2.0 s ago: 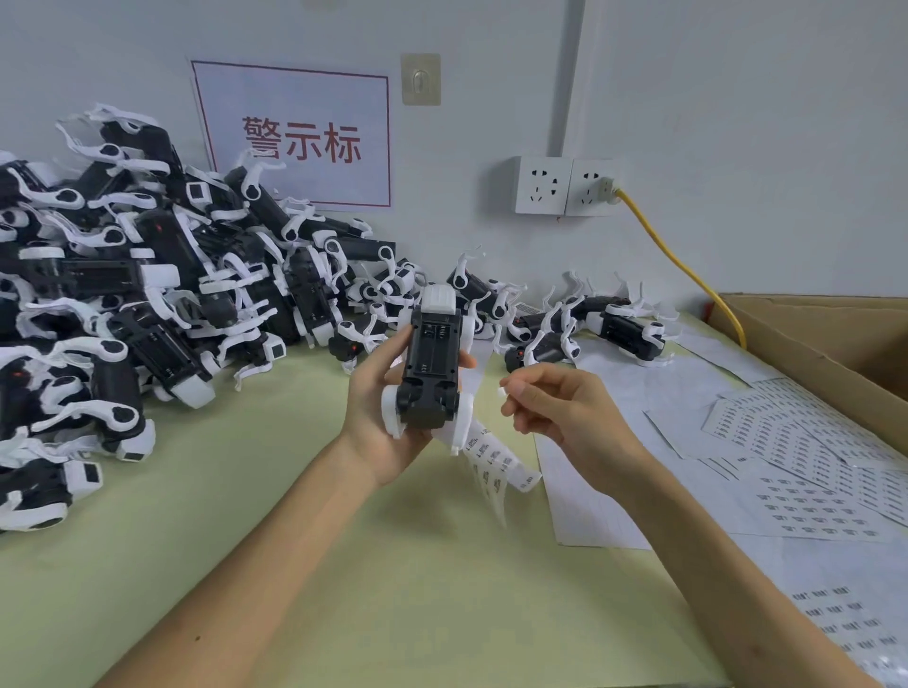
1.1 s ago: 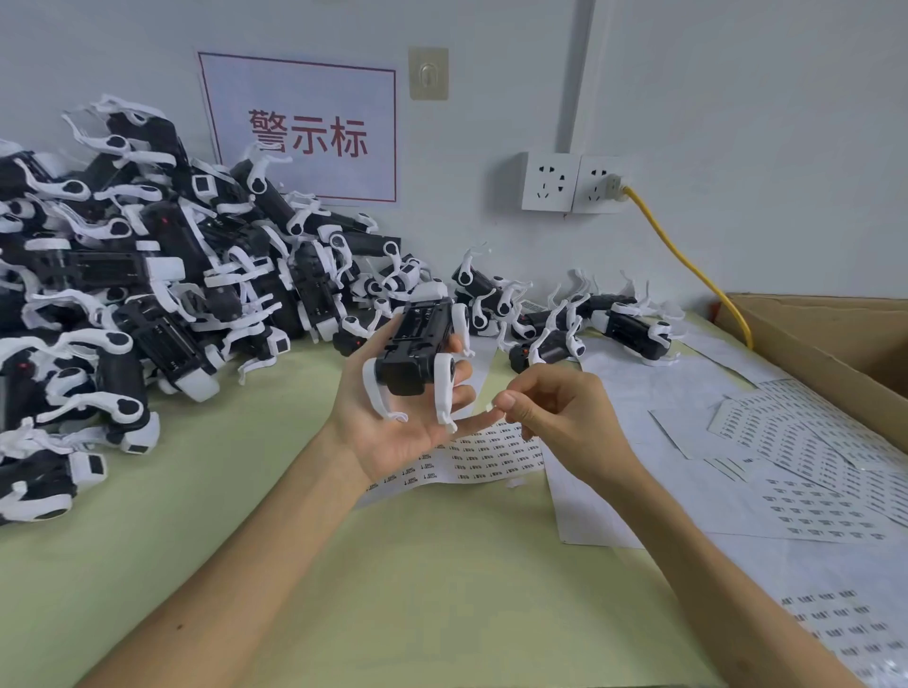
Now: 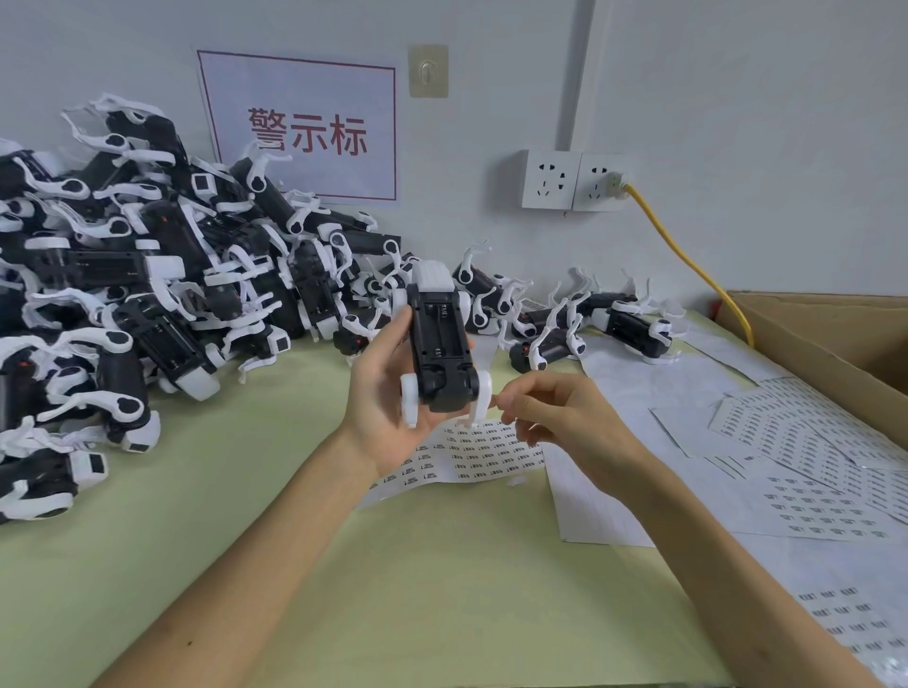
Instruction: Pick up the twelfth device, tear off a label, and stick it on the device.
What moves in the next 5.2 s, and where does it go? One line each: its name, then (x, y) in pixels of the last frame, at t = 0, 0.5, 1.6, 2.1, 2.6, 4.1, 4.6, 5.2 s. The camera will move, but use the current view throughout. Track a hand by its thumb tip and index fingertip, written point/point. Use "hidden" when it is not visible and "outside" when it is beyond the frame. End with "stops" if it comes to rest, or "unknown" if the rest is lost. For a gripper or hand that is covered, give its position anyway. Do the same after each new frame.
black and white robot dog toy: (441, 348) (447, 352) (526, 322) (492, 410) (478, 382) (505, 398) stops
left hand: (417, 311)/(471, 336) (422, 311)/(472, 337) (481, 412)/(520, 409) (513, 386)/(525, 407) (469, 353)/(500, 359) (495, 379)/(508, 382) stops
right hand: (494, 401)/(497, 410) (501, 406)/(500, 415) (585, 332)/(577, 312) (529, 370)/(532, 327) (544, 363)/(541, 371) (522, 365)/(524, 378) stops

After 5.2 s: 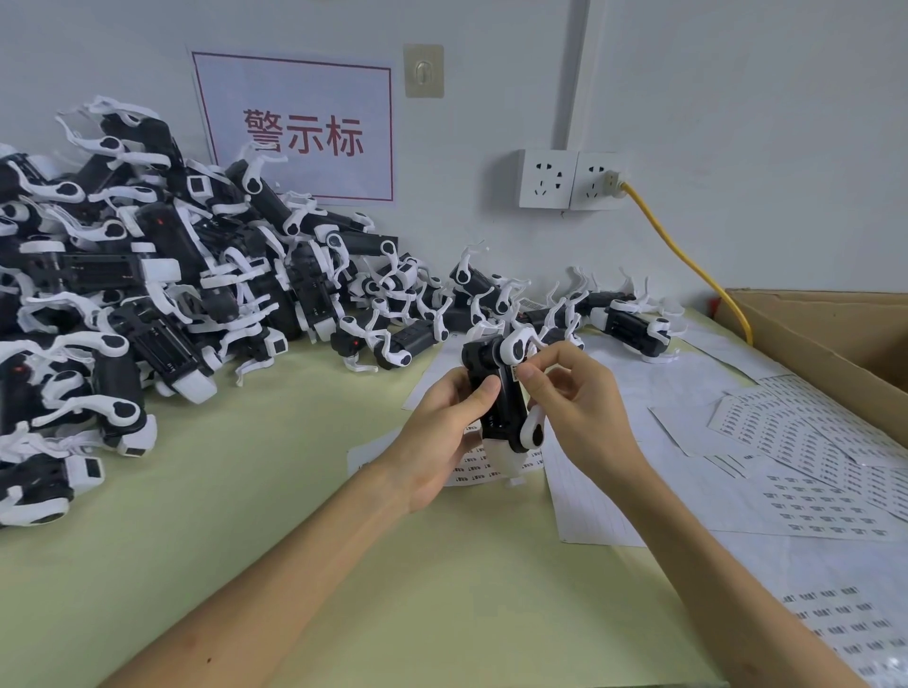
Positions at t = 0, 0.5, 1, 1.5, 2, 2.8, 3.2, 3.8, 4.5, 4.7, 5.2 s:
black and white robot dog toy: (502, 399) (503, 398) (504, 398) (503, 398) (502, 399) (501, 398) (475, 396) (478, 408) (484, 409) (484, 406) (479, 403)
small white label: hidden hidden hidden hidden hidden (514, 374) hidden hidden (488, 384) (486, 380) (482, 370)
left hand: (492, 380)/(506, 377) (494, 381)/(506, 379) (494, 380)/(507, 379) (494, 379)/(507, 378) (493, 380)/(502, 378) (491, 375)/(514, 372) (481, 356)/(507, 382) (482, 366)/(518, 402) (485, 396)/(513, 404) (485, 390)/(513, 405) (486, 382)/(512, 402)
right hand: (518, 362)/(523, 380) (518, 366)/(526, 381) (520, 365)/(522, 377) (519, 366)/(521, 380) (518, 368)/(524, 384) (513, 369)/(544, 393) (541, 355)/(526, 376) stops

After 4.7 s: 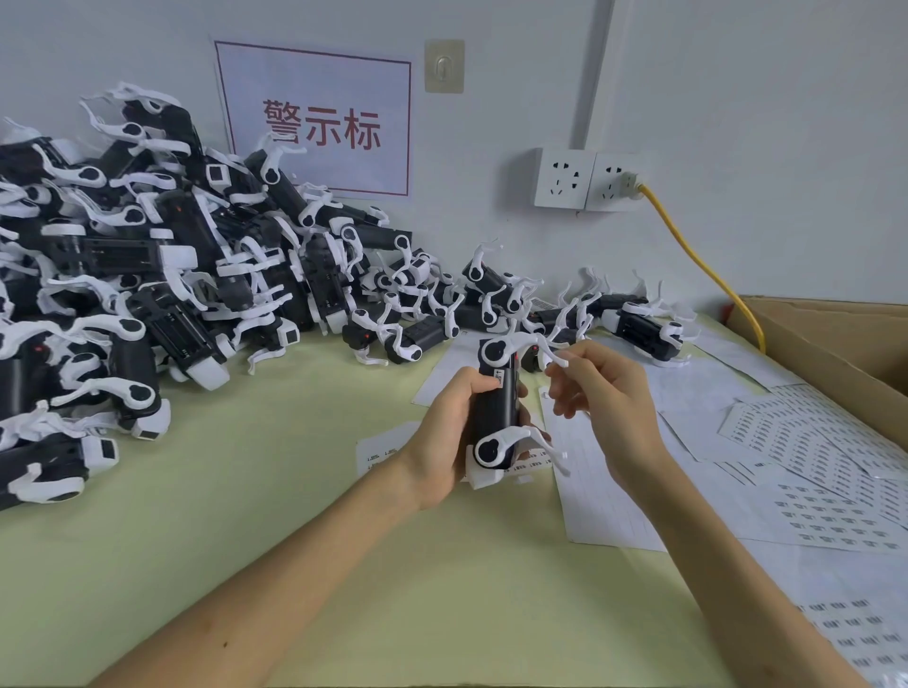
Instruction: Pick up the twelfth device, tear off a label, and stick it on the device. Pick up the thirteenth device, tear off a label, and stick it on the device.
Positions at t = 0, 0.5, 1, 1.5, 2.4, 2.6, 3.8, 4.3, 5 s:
black and white robot dog toy: (495, 403) (491, 400) (495, 406) (489, 407) (489, 408) (487, 409) (509, 427) (515, 420) outside
small white label: (498, 377) (495, 367) (497, 381) hidden hidden hidden (515, 408) (534, 401) hidden
left hand: (497, 387)/(524, 404) (498, 379)/(523, 400) (501, 391)/(521, 404) (501, 387)/(516, 409) (497, 378)/(524, 401) (495, 385)/(518, 406) (523, 449)/(544, 427) (503, 361)/(516, 409) (498, 399)/(508, 403)
right hand: (562, 360)/(546, 379) (559, 359)/(545, 379) (559, 360)/(550, 381) (561, 359)/(554, 381) (566, 357)/(550, 378) (566, 361)/(553, 377) (572, 346)/(530, 365) (546, 386)/(530, 407) (757, 356)/(733, 339)

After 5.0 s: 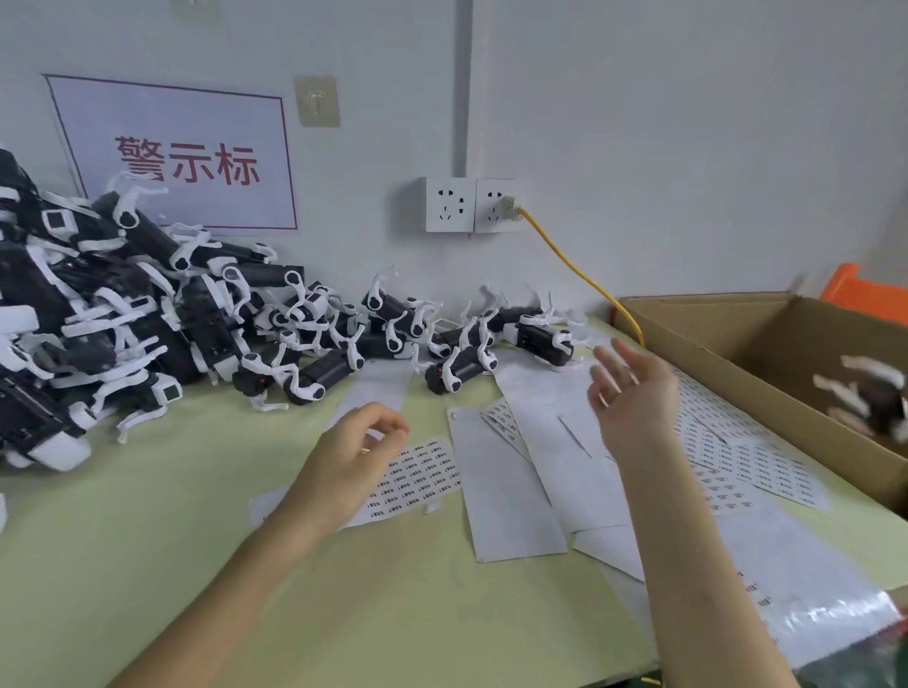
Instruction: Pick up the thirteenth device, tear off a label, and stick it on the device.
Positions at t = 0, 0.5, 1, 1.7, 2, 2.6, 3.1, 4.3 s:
black and white robot dog toy: (461, 367) (455, 369) (443, 346) (368, 380) (373, 390) (385, 396) (384, 408) (372, 405)
left hand: (399, 430)/(409, 432) (415, 462)/(416, 452) (420, 439)/(423, 417) (360, 370)/(399, 376) (367, 376)/(403, 389) (378, 386)/(396, 400) (385, 386)/(393, 426) (360, 379)/(392, 406)
right hand: (626, 355)/(606, 342) (441, 385)/(456, 368) (466, 335)/(464, 341) (417, 416)/(403, 415) (433, 380)/(411, 397) (413, 394)/(400, 413) (392, 395)/(385, 419) (396, 401)/(373, 432)

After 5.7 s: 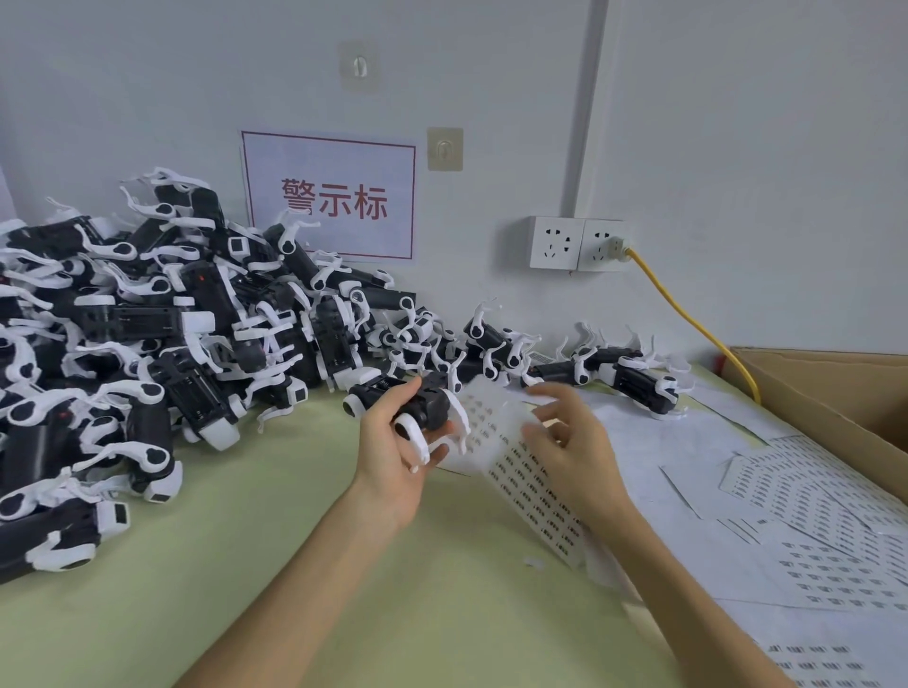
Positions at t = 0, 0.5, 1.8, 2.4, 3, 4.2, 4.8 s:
black and white robot dog toy: (404, 403) (453, 412) (460, 417) (440, 412) (445, 409) (456, 407) (472, 416)
white sheet of printed labels: (522, 475) (517, 472) (484, 512) (475, 487) (470, 491) (470, 498) (474, 508)
left hand: (421, 383)/(430, 433) (482, 415)/(509, 412) (494, 429)/(506, 408) (474, 412)/(484, 418) (479, 408)/(485, 437) (492, 429)/(505, 425) (512, 447)/(525, 424)
right hand: (529, 425)/(522, 396) (515, 418)/(515, 395) (509, 447)/(506, 458) (538, 411)/(532, 417) (537, 407)/(532, 405) (529, 414)/(523, 425) (523, 427)/(521, 429)

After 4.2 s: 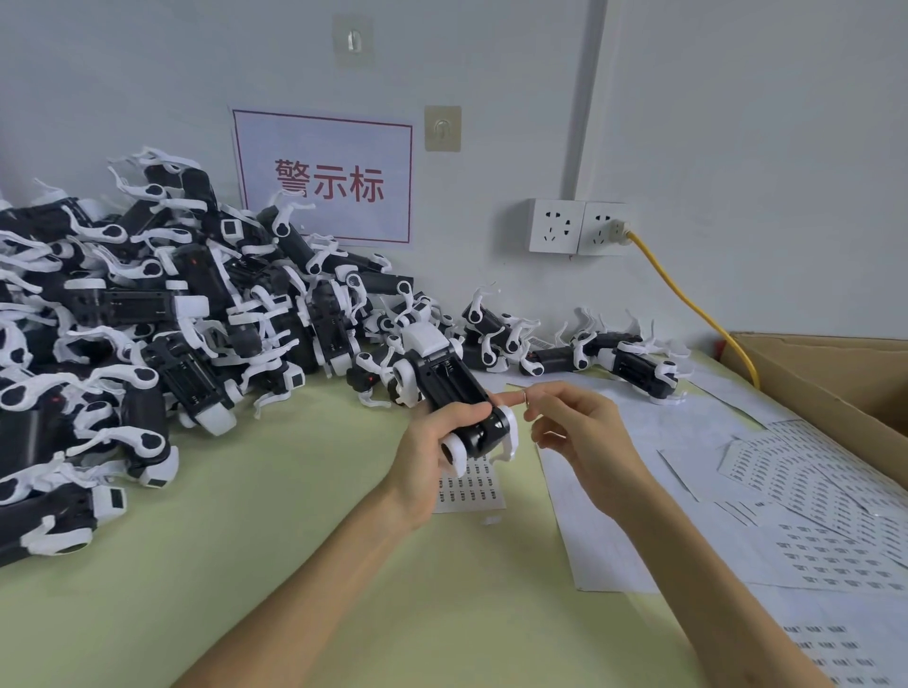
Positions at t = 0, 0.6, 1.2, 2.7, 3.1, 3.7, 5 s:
black and white robot dog toy: (454, 390) (470, 400) (477, 406) (500, 444) (482, 418) (493, 431) (493, 434)
white sheet of printed labels: (468, 481) (473, 491) (478, 494) (445, 415) (452, 449) (453, 451) (448, 426)
left hand: (491, 412)/(504, 408) (511, 430)/(524, 407) (514, 438)/(520, 416) (516, 403)/(541, 421) (480, 392)/(508, 409) (492, 407)/(506, 411) (493, 407)/(508, 418)
right hand: (528, 398)/(522, 409) (522, 411)/(520, 413) (517, 411)/(524, 420) (534, 398)/(523, 358) (587, 377)/(573, 371) (519, 402)/(520, 416) (516, 406)/(516, 416)

